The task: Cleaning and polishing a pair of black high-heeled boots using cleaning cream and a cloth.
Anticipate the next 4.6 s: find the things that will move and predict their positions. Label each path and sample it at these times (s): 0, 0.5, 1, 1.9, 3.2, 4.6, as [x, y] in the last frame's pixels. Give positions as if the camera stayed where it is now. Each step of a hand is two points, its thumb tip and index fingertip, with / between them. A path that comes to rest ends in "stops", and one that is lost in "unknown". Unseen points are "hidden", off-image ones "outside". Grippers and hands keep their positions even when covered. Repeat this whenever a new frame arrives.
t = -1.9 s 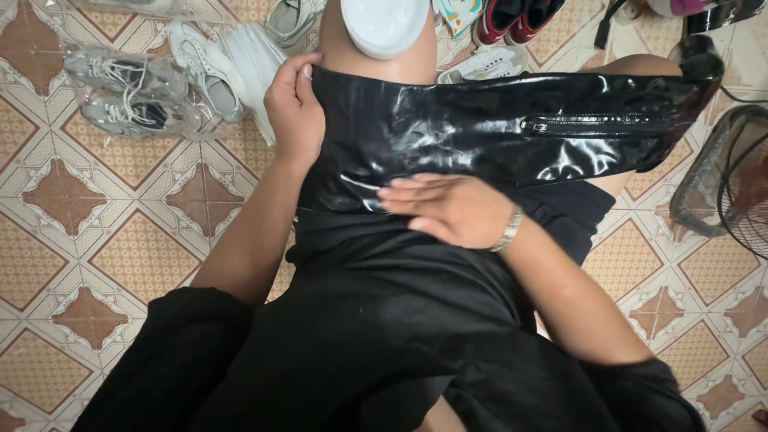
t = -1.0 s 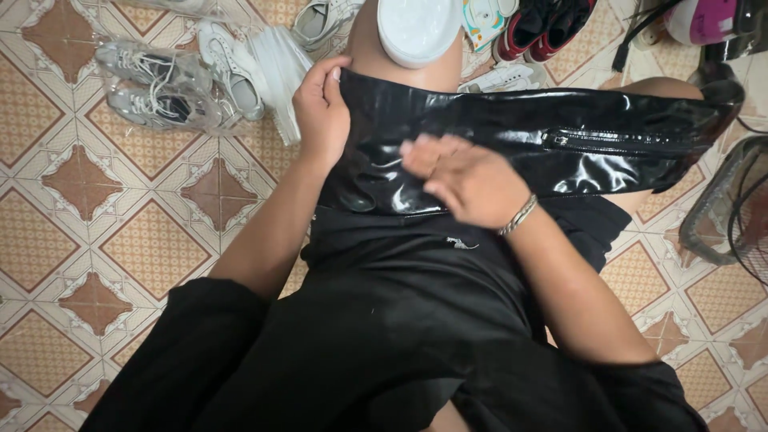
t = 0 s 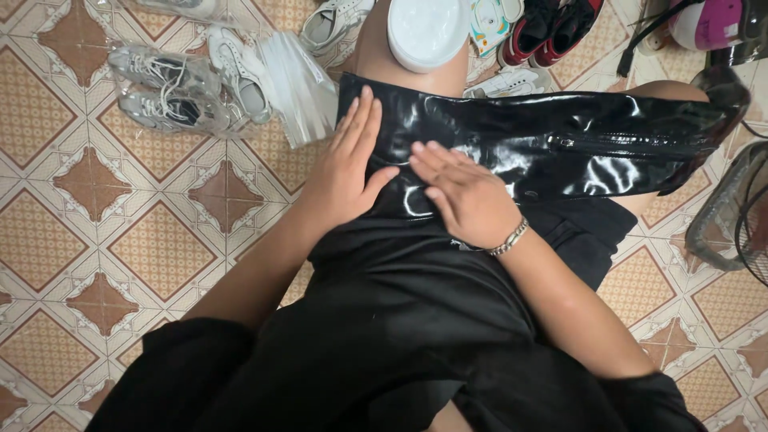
glossy black high-heeled boot: [534, 144] [524, 148] [531, 152] [537, 168] [563, 219] [483, 200]
left hand: [394, 170]/[376, 101] [372, 210]/[370, 160] [400, 153]/[390, 95] [351, 245]/[358, 217] [347, 214]/[353, 221] [328, 153]/[332, 153]
right hand: [426, 194]/[409, 160] [388, 177]/[371, 136] [450, 208]/[433, 177] [467, 254]/[445, 233] outside [518, 259]/[544, 220]

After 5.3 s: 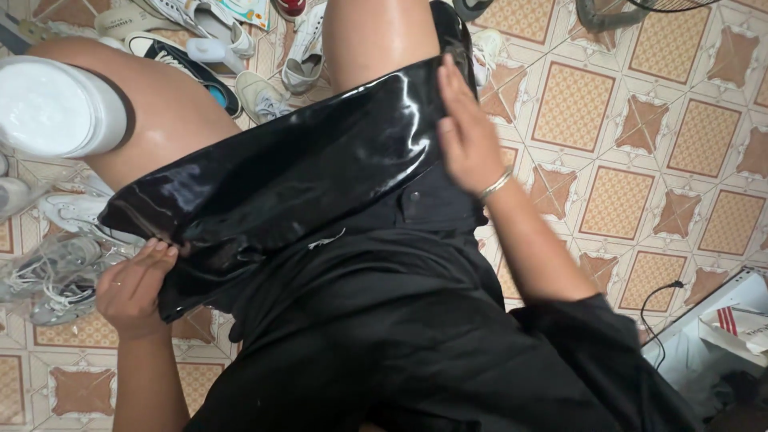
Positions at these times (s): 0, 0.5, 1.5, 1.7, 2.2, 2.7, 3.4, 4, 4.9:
glossy black high-heeled boot: [312, 168] [309, 179] [309, 175] [303, 175] [307, 178] [330, 157] [320, 163] [309, 166] [304, 148]
left hand: [170, 253]/[171, 256] [166, 253]/[167, 256] [168, 265]/[168, 257] [163, 265]/[162, 258] [154, 268]/[156, 267] [98, 296]/[106, 293] [144, 275]/[146, 276] [135, 281]/[140, 280] [118, 276]/[128, 244]
right hand: [444, 121]/[438, 76] [365, 184]/[355, 131] [406, 153]/[385, 108] [473, 84]/[470, 48] [486, 94]/[456, 98] [574, 51]/[567, 32] [411, 152]/[402, 107] [451, 79]/[479, 21] [245, 239]/[213, 163]

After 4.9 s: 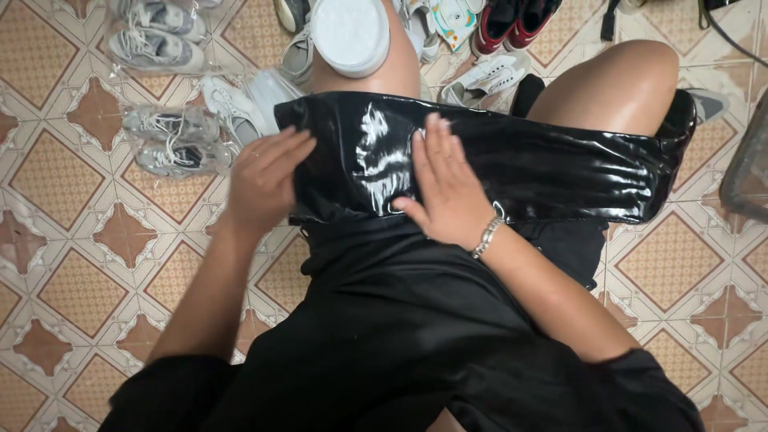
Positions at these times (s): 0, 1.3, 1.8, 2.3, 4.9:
glossy black high-heeled boot: [498, 166] [485, 167] [468, 169] [538, 131] [569, 159]
white jar of cleaning cream: [350, 34] [350, 34] [350, 34] [350, 34] outside
left hand: [288, 167]/[315, 150] [342, 189]/[338, 136] [294, 189]/[283, 160] [430, 256]/[464, 191] outside
right hand: [396, 202]/[421, 132] [426, 228]/[404, 193] [474, 220]/[457, 192] [462, 239]/[542, 173] [628, 80]/[633, 73]

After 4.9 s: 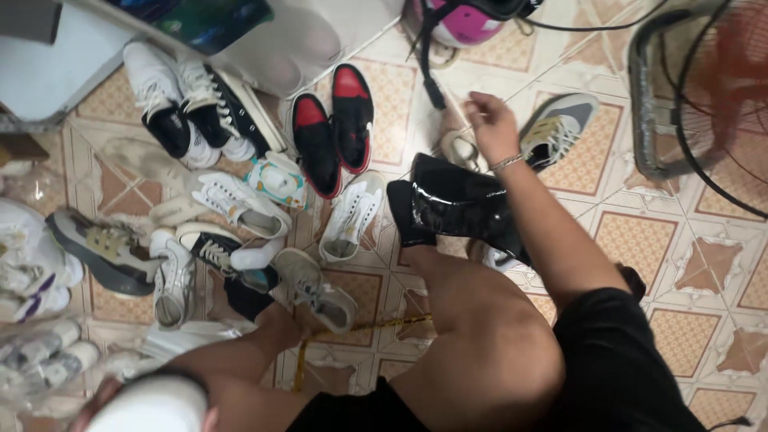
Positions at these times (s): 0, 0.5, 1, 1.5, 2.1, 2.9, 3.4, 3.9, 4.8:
white jar of cleaning cream: [150, 406] outside outside outside outside [412, 98] [411, 139] stops
black jar lid: hidden hidden outside outside outside [410, 95] [411, 136] stops
left hand: [224, 376]/[85, 323] [348, 390]/[246, 360] outside/[230, 416] outside/[207, 337] [263, 354]/[107, 358] [278, 382]/[277, 362] [319, 300]/[343, 250] [341, 303]/[357, 260] [332, 300]/[358, 263]
right hand: [466, 119]/[467, 102] [372, 278]/[295, 287] outside outside [236, 393]/[221, 323] [392, 113]/[425, 56] [394, 109]/[436, 67] unknown

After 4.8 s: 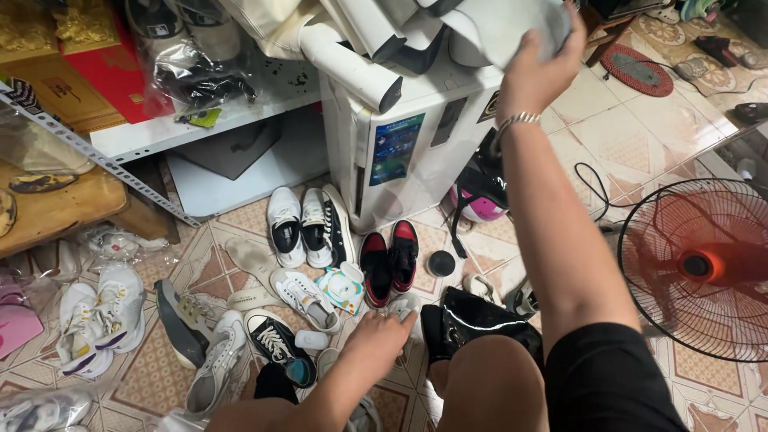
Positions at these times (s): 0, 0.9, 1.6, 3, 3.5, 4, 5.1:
glossy black high-heeled boot: [486, 168] [486, 168] [524, 229] hidden hidden [445, 418] outside
left hand: [386, 344]/[410, 312] [387, 364]/[408, 327] [330, 395]/[351, 353] [376, 405]/[387, 369] [457, 375]/[402, 277] outside/[420, 394] outside

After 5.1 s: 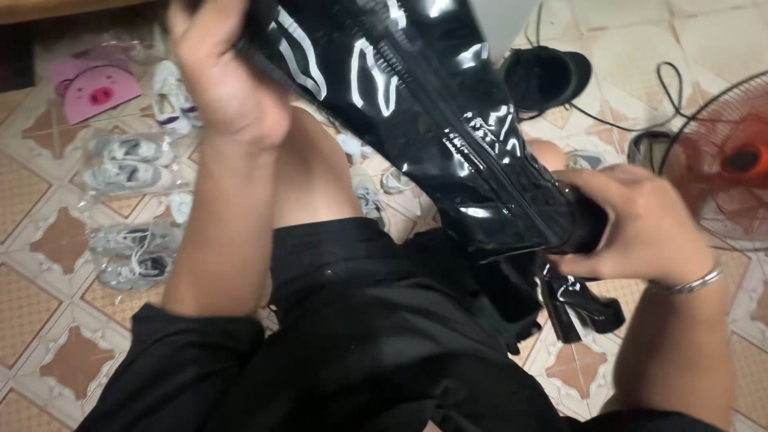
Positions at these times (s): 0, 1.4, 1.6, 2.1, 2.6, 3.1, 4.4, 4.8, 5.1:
glossy black high-heeled boot: [426, 114] [435, 224] [431, 223] [434, 246] [438, 298] [379, 313] stops
white cleaning wipe: hidden hidden hidden hidden hidden hidden [296, 146] [334, 144] [338, 171]
left hand: outside [421, 249]/[415, 193] [410, 240]/[406, 193] [414, 233]/[413, 184] [417, 223]/[417, 218] [483, 120]/[495, 101] [293, 155]/[293, 152] [326, 133]/[318, 128] [328, 168]/[327, 162]
right hand: [558, 256]/[556, 180] [507, 228]/[576, 176] [515, 231]/[583, 183] [527, 246]/[571, 204] [570, 142]/[572, 129] [407, 133]/[404, 127] [363, 115]/[358, 103] [344, 124]/[342, 132] [418, 98]/[412, 105]

